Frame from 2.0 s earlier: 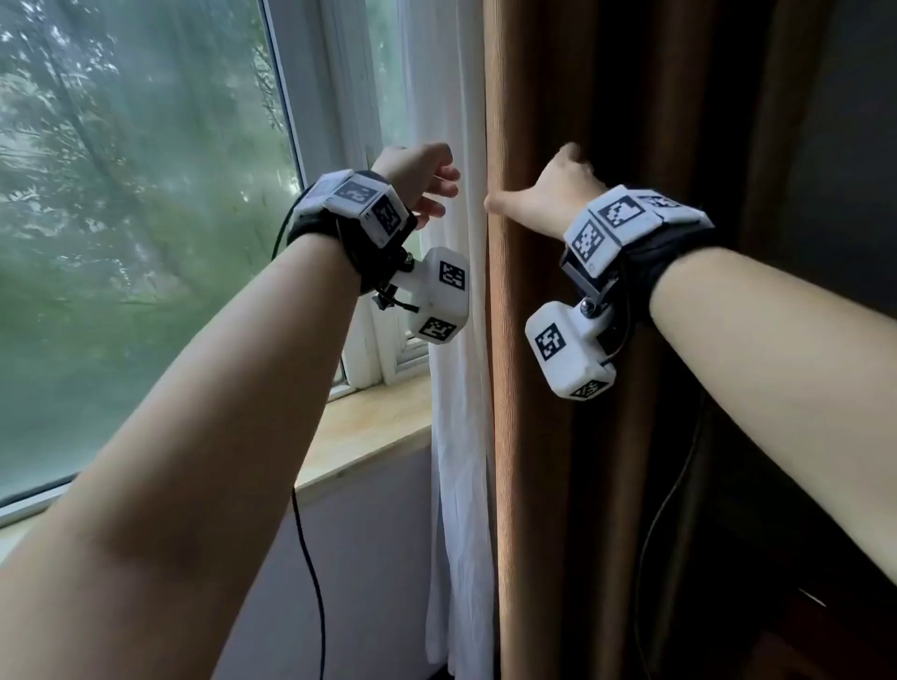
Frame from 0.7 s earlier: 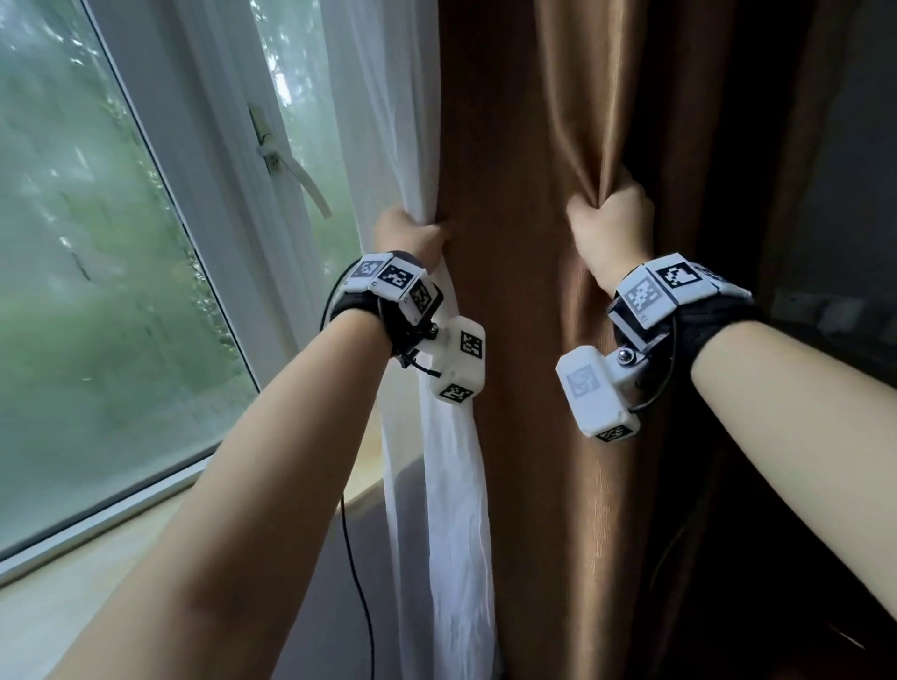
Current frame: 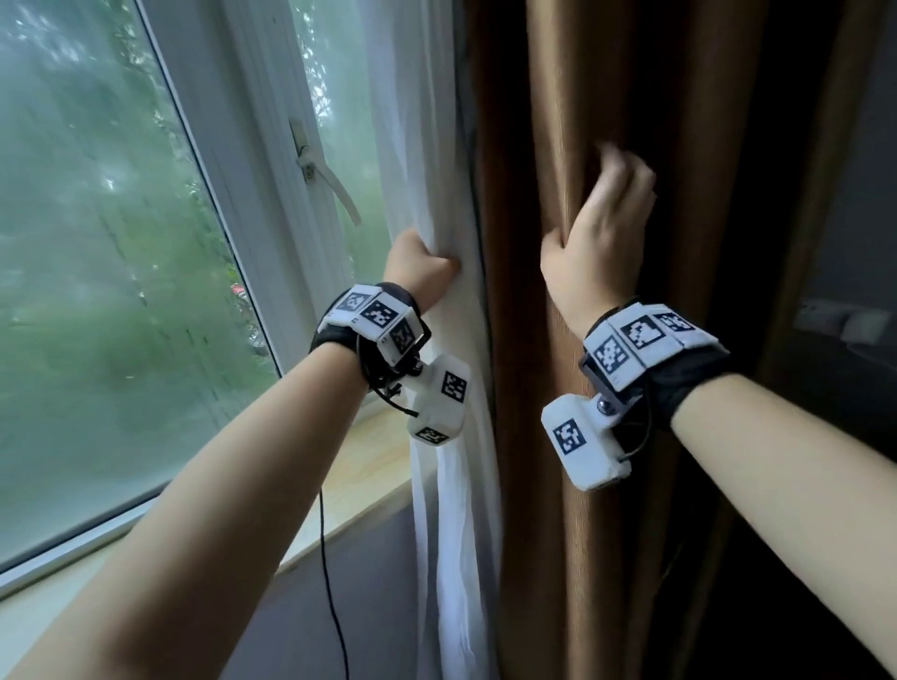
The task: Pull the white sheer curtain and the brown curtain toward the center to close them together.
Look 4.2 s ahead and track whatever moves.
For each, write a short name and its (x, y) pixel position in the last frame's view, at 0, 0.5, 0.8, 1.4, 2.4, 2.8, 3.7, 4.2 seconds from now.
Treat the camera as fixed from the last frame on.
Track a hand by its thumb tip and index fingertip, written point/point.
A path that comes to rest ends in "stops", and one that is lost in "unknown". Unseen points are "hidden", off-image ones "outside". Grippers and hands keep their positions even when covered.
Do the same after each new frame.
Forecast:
white sheer curtain: (442, 308) (417, 327) (424, 325) (453, 342) (476, 332) (483, 348) (483, 366) (556, 359)
brown curtain: (631, 308) (567, 328) (563, 328) (597, 360) (686, 376) stops
left hand: (450, 265)/(456, 250) (396, 267)/(404, 248) (402, 255)/(369, 238) (444, 291)/(384, 247) (503, 419)/(525, 349) (437, 298)/(380, 280) (459, 378)/(464, 381) (494, 381)/(532, 356)
right hand: (567, 225)/(594, 144) (436, 271)/(506, 244) (477, 260)/(494, 255) (534, 253)/(564, 238) (520, 315)/(530, 347) (526, 318)/(538, 343) (469, 310)/(476, 324) (600, 300)/(612, 307)

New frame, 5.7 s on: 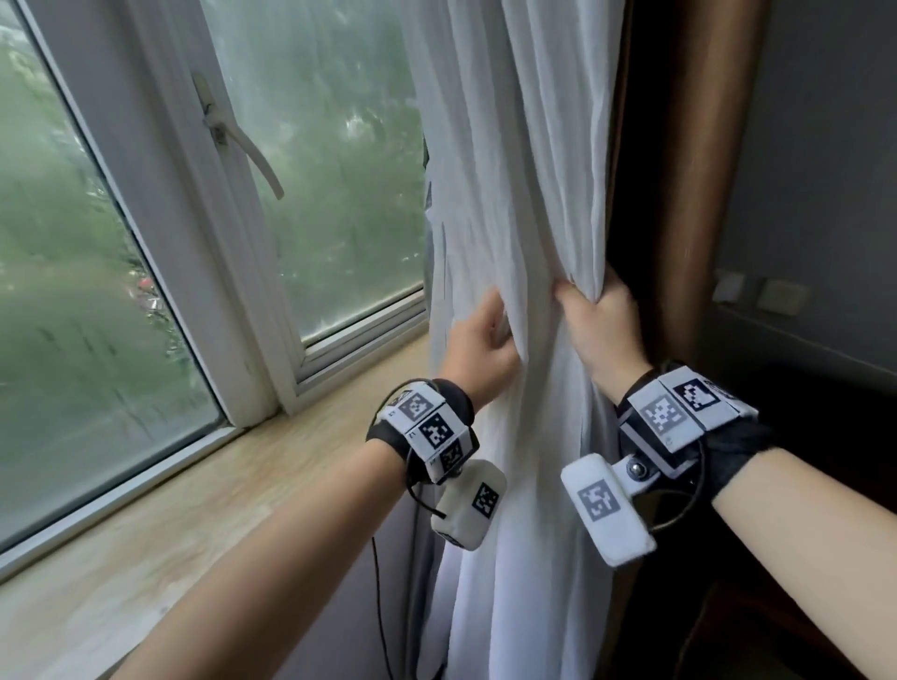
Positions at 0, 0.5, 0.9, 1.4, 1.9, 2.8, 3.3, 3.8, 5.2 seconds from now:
white sheer curtain: (530, 322) (534, 314) (537, 306) (538, 281) (517, 264) (520, 254) (509, 252) (543, 261) (666, 243)
left hand: (514, 341)/(521, 326) (549, 389)/(594, 348) (522, 370)/(545, 329) (496, 268)/(497, 241) (506, 257)/(518, 252) (432, 225)/(411, 214) (435, 244)/(436, 229) (518, 277)/(534, 266) (546, 235)/(543, 236)
right hand: (554, 275)/(559, 255) (539, 263)/(565, 255) (571, 251)/(598, 244) (563, 240)/(581, 242) (537, 224)/(556, 230) (552, 222)/(571, 223) (559, 221)/(572, 224) (550, 221)/(559, 220) (678, 206)/(701, 196)

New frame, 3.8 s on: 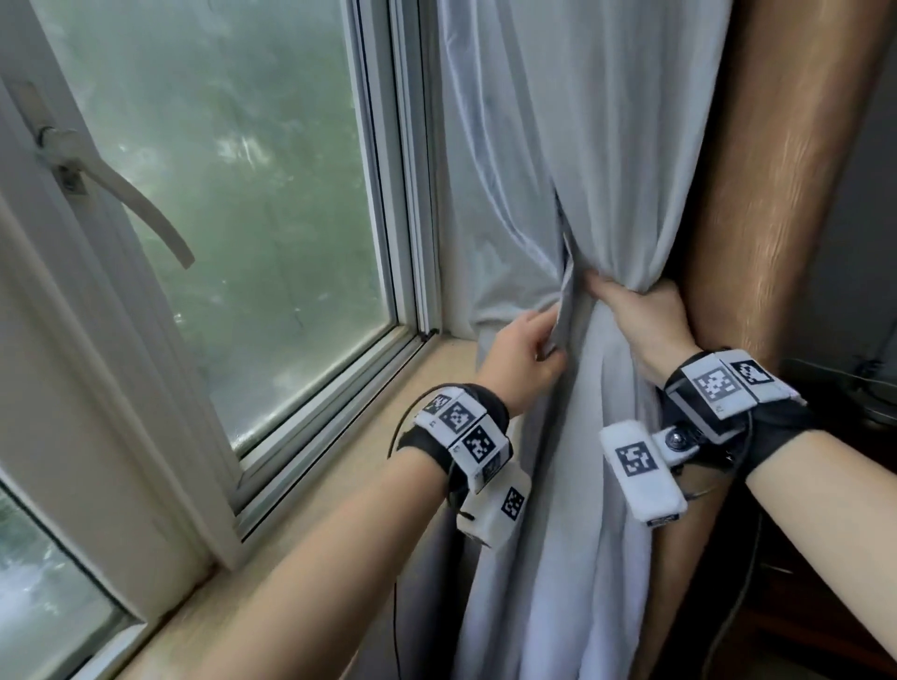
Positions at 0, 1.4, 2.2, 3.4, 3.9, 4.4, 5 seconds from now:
white sheer curtain: (582, 322) (714, 289) (649, 298) (541, 295) (516, 318) (513, 336) (529, 362)
brown curtain: (736, 301) (736, 301) (736, 301) (736, 301) (654, 323) (626, 325) (612, 344)
left hand: (553, 346)/(569, 329) (553, 283)/(548, 283) (627, 333)/(606, 253) (641, 277)/(543, 244) (548, 310)/(556, 311) (561, 331)/(552, 326) (641, 346)/(560, 290)
right hand: (584, 272)/(595, 271) (730, 247)/(753, 235) (632, 270)/(638, 263) (541, 357)/(549, 291) (771, 322)/(772, 291) (713, 356)/(749, 281) (550, 432)/(550, 324)

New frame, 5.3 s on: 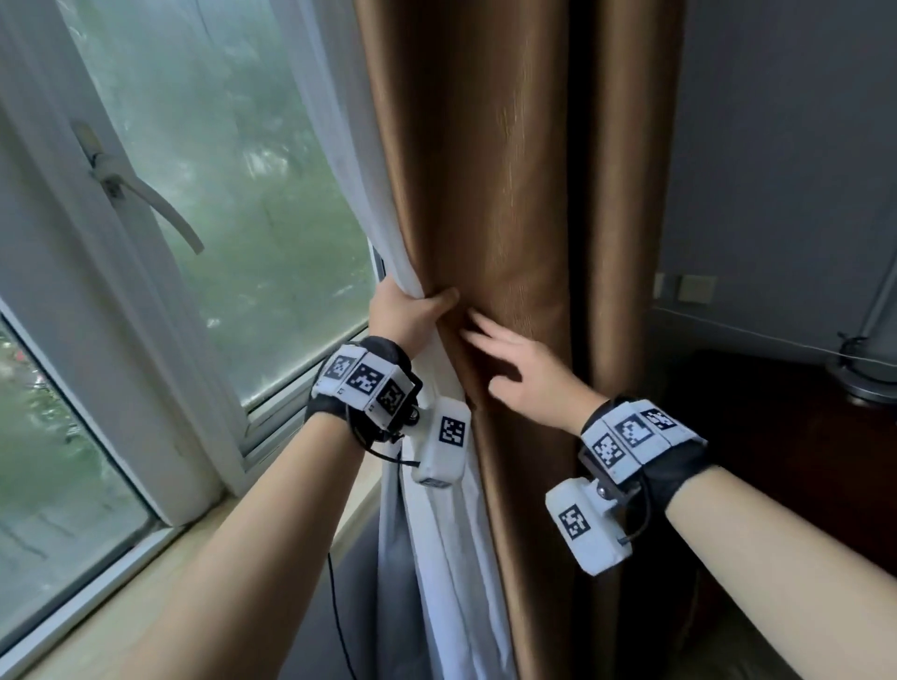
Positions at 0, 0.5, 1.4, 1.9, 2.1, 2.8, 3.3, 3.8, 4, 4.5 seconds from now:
white sheer curtain: (413, 308) (421, 304) (419, 313) (417, 307) (413, 302) (418, 299) (415, 292) (400, 290) (391, 286) (403, 283)
brown curtain: (533, 315) (555, 309) (562, 313) (570, 317) (560, 319) (573, 317) (580, 298) (569, 305) (568, 307) (562, 299)
left hand: (458, 289)/(438, 275) (461, 284)/(432, 265) (479, 294)/(467, 282) (478, 290)/(431, 270) (462, 293)/(427, 275) (469, 288)/(429, 271) (480, 298)/(454, 271) (462, 272)/(432, 262) (438, 268)/(411, 267) (438, 267)/(413, 270)
right hand: (491, 373)/(457, 330) (594, 300)/(603, 304) (475, 345)/(451, 311) (492, 394)/(457, 350) (557, 341)/(522, 327) (574, 314)/(576, 320) (501, 337)/(475, 314) (466, 367)/(432, 321) (483, 378)/(435, 330) (600, 269)/(637, 241)

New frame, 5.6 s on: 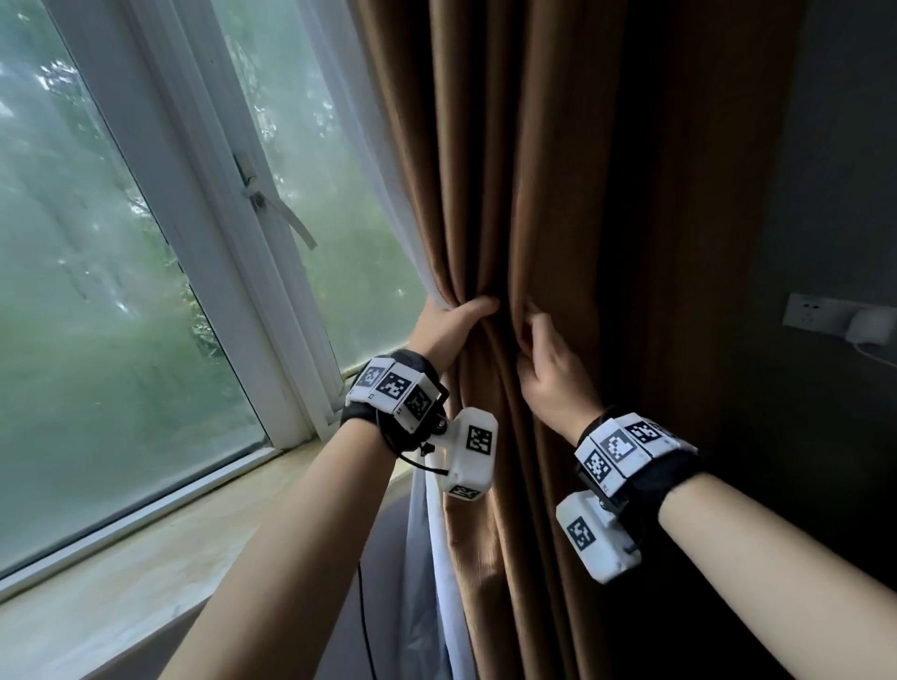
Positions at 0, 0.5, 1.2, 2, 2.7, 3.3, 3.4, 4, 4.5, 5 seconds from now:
white sheer curtain: (437, 301) (449, 298) (445, 284) (436, 290) (434, 293) (449, 281) (445, 275) (408, 261) (430, 246) (432, 243)
brown curtain: (582, 322) (583, 325) (603, 288) (623, 305) (642, 288) (627, 288) (626, 286) (622, 279) (632, 263) (628, 255)
left hand: (495, 302)/(478, 282) (521, 296)/(463, 270) (502, 261)/(466, 274) (485, 273)/(455, 284) (487, 284)/(460, 286) (528, 252)/(501, 255) (532, 243)/(485, 241) (469, 236)/(435, 250) (477, 232)/(443, 244) (483, 229)/(450, 245)
right hand: (525, 359)/(518, 318) (477, 385)/(469, 319) (540, 350)/(503, 340) (682, 231)/(751, 223) (590, 266)/(586, 266) (492, 351)/(479, 275) (488, 376)/(470, 304) (539, 322)/(507, 309) (691, 245)/(723, 225) (624, 262)/(616, 244)

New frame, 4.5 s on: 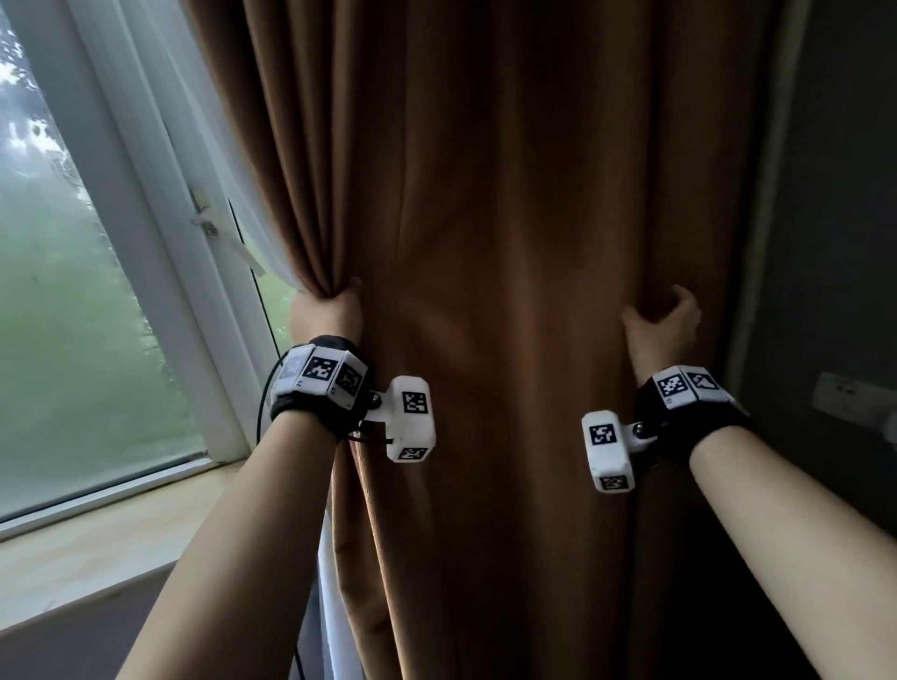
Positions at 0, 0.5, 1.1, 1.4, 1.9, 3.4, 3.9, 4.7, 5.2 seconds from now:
white sheer curtain: (301, 287) (314, 283) (304, 292) (301, 292) (310, 289) (316, 285) (313, 285) (320, 289) (320, 290)
brown curtain: (533, 322) (537, 313) (513, 325) (508, 323) (511, 325) (516, 318) (517, 318) (519, 329) (523, 342)
left hand: (350, 277)/(326, 285) (368, 274)/(344, 287) (369, 289)/(346, 291) (362, 268)/(388, 297) (390, 281)/(371, 277) (364, 289)/(348, 285) (361, 294)/(344, 286) (371, 301)/(353, 295) (377, 304)/(364, 297)
right hand: (624, 308)/(670, 289) (536, 319)/(534, 299) (405, 332)/(399, 317) (373, 334)/(369, 330) (379, 378)/(342, 351) (610, 267)/(626, 258) (570, 250)/(571, 241) (487, 301)/(556, 280) (470, 319)/(472, 299)

